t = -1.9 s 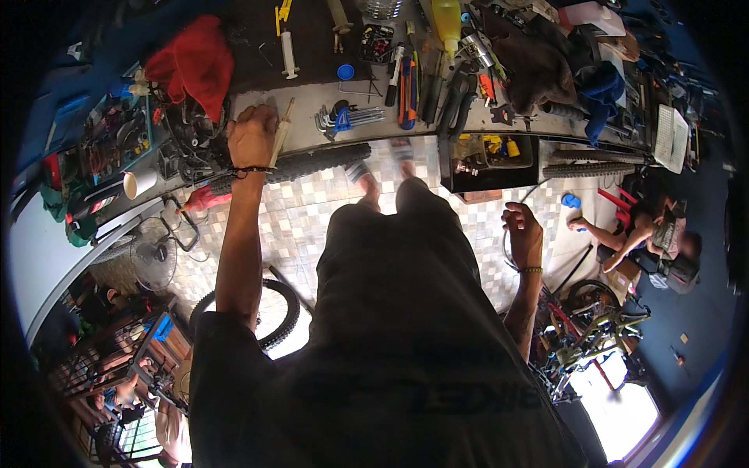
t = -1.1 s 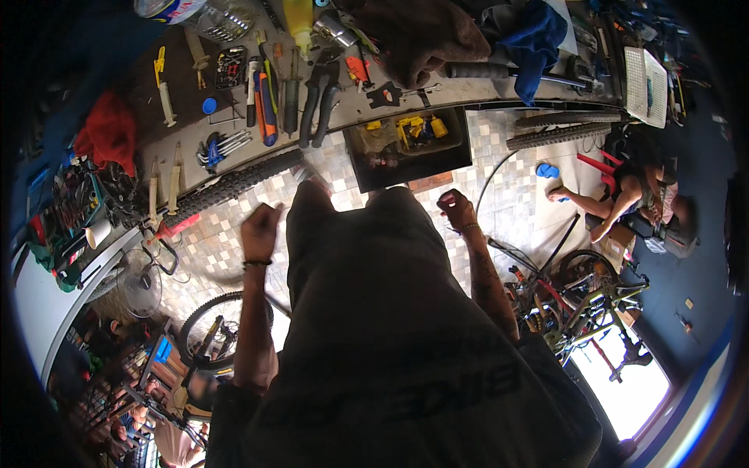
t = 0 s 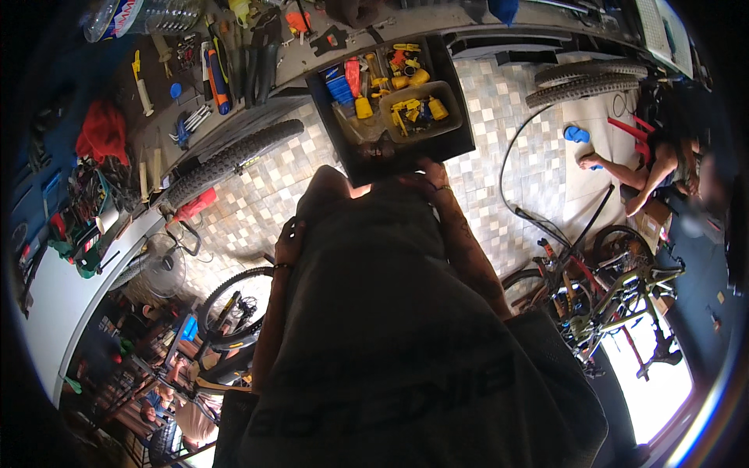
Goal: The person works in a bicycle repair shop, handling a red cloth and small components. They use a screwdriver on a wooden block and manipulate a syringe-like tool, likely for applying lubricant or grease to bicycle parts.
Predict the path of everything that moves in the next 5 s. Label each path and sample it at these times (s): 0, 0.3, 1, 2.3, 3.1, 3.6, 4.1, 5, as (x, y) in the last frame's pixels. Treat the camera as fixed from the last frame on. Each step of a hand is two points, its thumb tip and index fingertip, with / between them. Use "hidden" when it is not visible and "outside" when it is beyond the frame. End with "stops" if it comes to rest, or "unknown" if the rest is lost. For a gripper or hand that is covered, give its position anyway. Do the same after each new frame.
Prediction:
red cloth: (102, 132) (102, 132) (102, 132) (102, 132) (102, 132) (108, 127) (66, 225) (166, 218)
black drawer with yellow parts: (392, 108) (394, 113) (392, 112) (392, 112) (384, 85) (371, 83) stops
left hand: (304, 223)/(295, 218) (308, 233)/(305, 231) (298, 246)/(300, 244) (366, 186)/(373, 191) (350, 131)/(362, 136) (100, 135)/(97, 144) (46, 254)/(44, 238) (220, 180)/(270, 148)
right hand: (399, 180)/(413, 162) (418, 161)/(413, 159) (414, 155)/(418, 168) (437, 98)/(437, 102) (434, 98)/(430, 98) (419, 125)/(419, 119) (256, 121)/(251, 113) (149, 325)/(149, 322)

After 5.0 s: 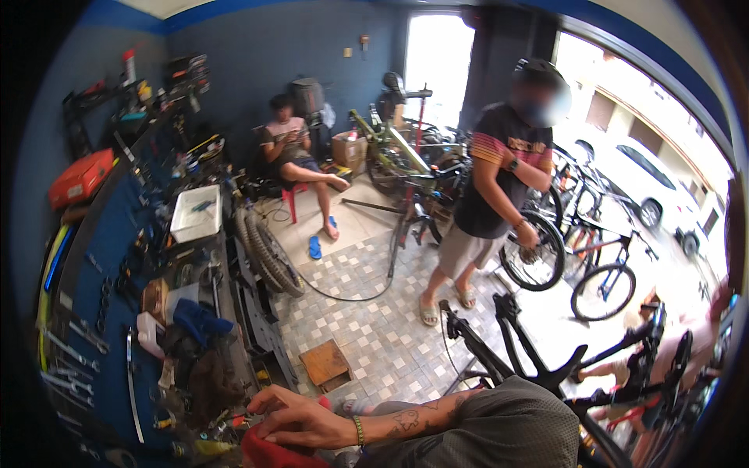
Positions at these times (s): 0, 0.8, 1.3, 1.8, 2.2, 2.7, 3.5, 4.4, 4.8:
red cloth: (275, 453) (313, 387) (370, 362) (382, 372) (384, 351) (377, 372) (372, 377) (376, 378) (341, 413)
left hand: (269, 426)/(264, 408) (311, 378)/(310, 360) (345, 355)/(353, 342) (371, 359)/(367, 348) (363, 338)/(373, 325) (356, 358)/(364, 345) (346, 367)/(356, 356) (357, 370)/(358, 355) (326, 405)/(325, 388)
right hand: (273, 440)/(270, 437) (345, 397)/(337, 399) (384, 359)/(379, 342) (384, 355)/(384, 351) (399, 321)/(399, 297) (373, 351)/(371, 343) (391, 315)/(381, 315) (386, 349)/(379, 345) (341, 391)/(330, 383)

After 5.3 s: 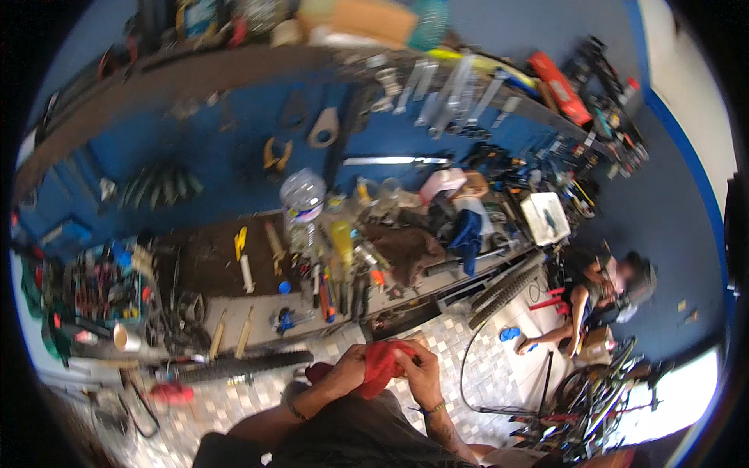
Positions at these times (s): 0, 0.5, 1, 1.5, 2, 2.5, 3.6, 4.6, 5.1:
red cloth: (377, 366) (440, 369) (403, 406) (406, 430) (429, 435) (420, 442) (470, 449) (426, 388) (391, 277)
small brass fitting: hidden hidden hidden hidden hidden hidden hidden (451, 400) (458, 355)
left hand: (389, 359)/(393, 359) (449, 339)/(454, 345) (420, 382)/(423, 393) (425, 412)/(426, 421) (457, 421)/(451, 429) (453, 420)/(454, 437) (482, 439)/(491, 436) (439, 382)/(437, 383) (365, 294)/(365, 290)
right hand: (395, 355)/(393, 345) (444, 365)/(443, 362) (328, 463)/(324, 465) (401, 449)/(396, 445) outside/(283, 463) (457, 439)/(454, 435) (462, 464)/(472, 456) (466, 402)/(459, 399) (464, 349)/(462, 351)

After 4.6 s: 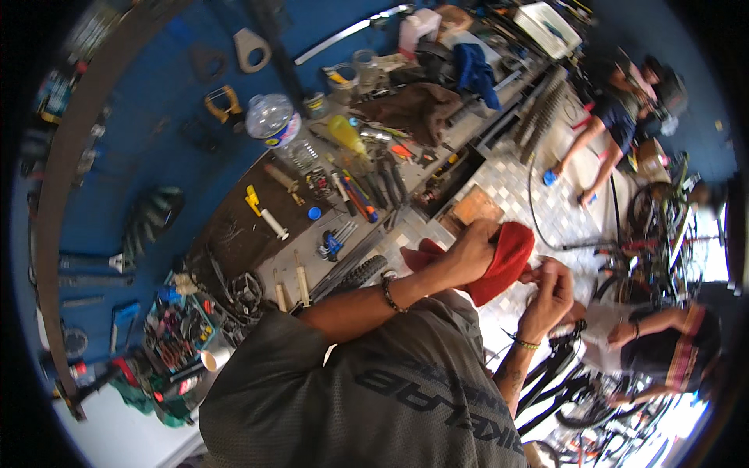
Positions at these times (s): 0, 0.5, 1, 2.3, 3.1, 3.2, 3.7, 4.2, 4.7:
red cloth: (501, 260) (415, 146) stops
small brass fitting: (532, 266) (524, 207) (467, 161) (405, 228) (415, 232) stops
left hand: (513, 248)/(512, 249) (396, 177)/(394, 172) (284, 273)/(281, 269) (393, 228)/(398, 230) (407, 235)/(407, 237) (406, 233)/(408, 235) (408, 231)/(409, 235) (408, 235)/(409, 238) (404, 244)/(406, 235)
right hand: (550, 264)/(541, 262) (528, 198)/(527, 201) (472, 162)/(466, 159) (416, 228)/(410, 219) (423, 233)/(420, 226) (423, 232)/(419, 223) (427, 230)/(421, 223) stops

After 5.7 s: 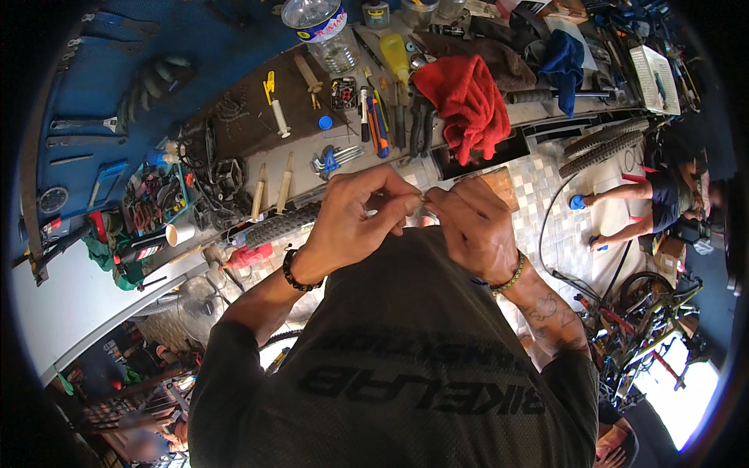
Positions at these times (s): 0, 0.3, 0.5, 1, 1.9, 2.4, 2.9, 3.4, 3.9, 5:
white grease syringe: (280, 118) (280, 118) (280, 118) (280, 118) (280, 118) (280, 118) (280, 118) (292, 110) (442, 173) (464, 196)
small brass fitting: (423, 199) (426, 201) (423, 200) (419, 215) (432, 221) (430, 236) (443, 217) (464, 177) (495, 133) (492, 149)
left hand: (412, 200)/(408, 201) (415, 203)/(414, 203) (413, 207)/(412, 204) (410, 213)/(410, 217) (416, 228)/(418, 222) (414, 242)/(418, 236) (349, 137)/(349, 136) (292, 116)/(292, 110) (421, 178)/(429, 184) (440, 185)/(462, 198)
right hand: (444, 211)/(433, 196) (440, 213)/(436, 201) (434, 212)/(431, 202) (427, 226)/(430, 215) (440, 227)/(444, 233) (440, 241)/(440, 234) (450, 222)/(446, 220) (457, 190)/(464, 168) (485, 143)/(492, 118) (518, 143)/(490, 131)

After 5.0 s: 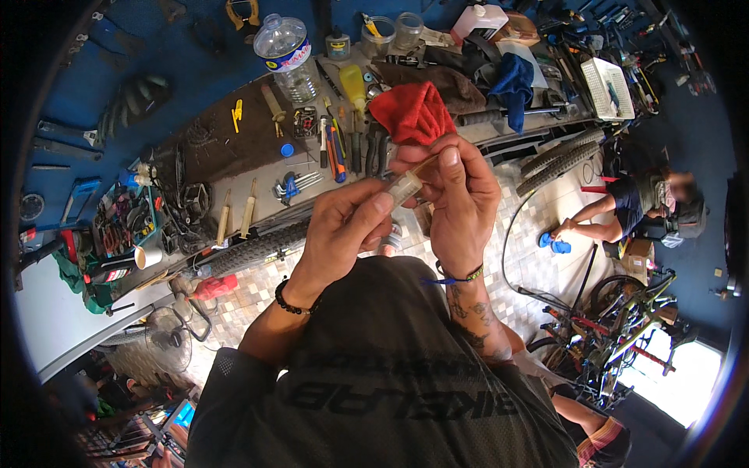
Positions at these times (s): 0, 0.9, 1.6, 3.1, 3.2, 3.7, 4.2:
red cloth: (412, 113) (412, 113) (414, 129) (457, 121) (447, 132) (453, 122) (447, 67)
white grease syringe: (399, 192) (235, 170) (235, 177) stops
small brass fitting: (431, 158) (407, 192) hidden hidden hidden hidden hidden
left hand: (384, 193)/(407, 206) (235, 166)/(226, 168) (388, 177)/(383, 181) (452, 159)/(425, 133) (419, 146)/(424, 133) (463, 138)/(444, 134) (394, 222)/(382, 215)
right hand: (453, 150)/(428, 142) (416, 193)/(412, 186) (444, 124)/(442, 120) (452, 179)/(448, 157) (433, 159)/(435, 135) (441, 123)/(431, 107) (454, 50)/(450, 32)

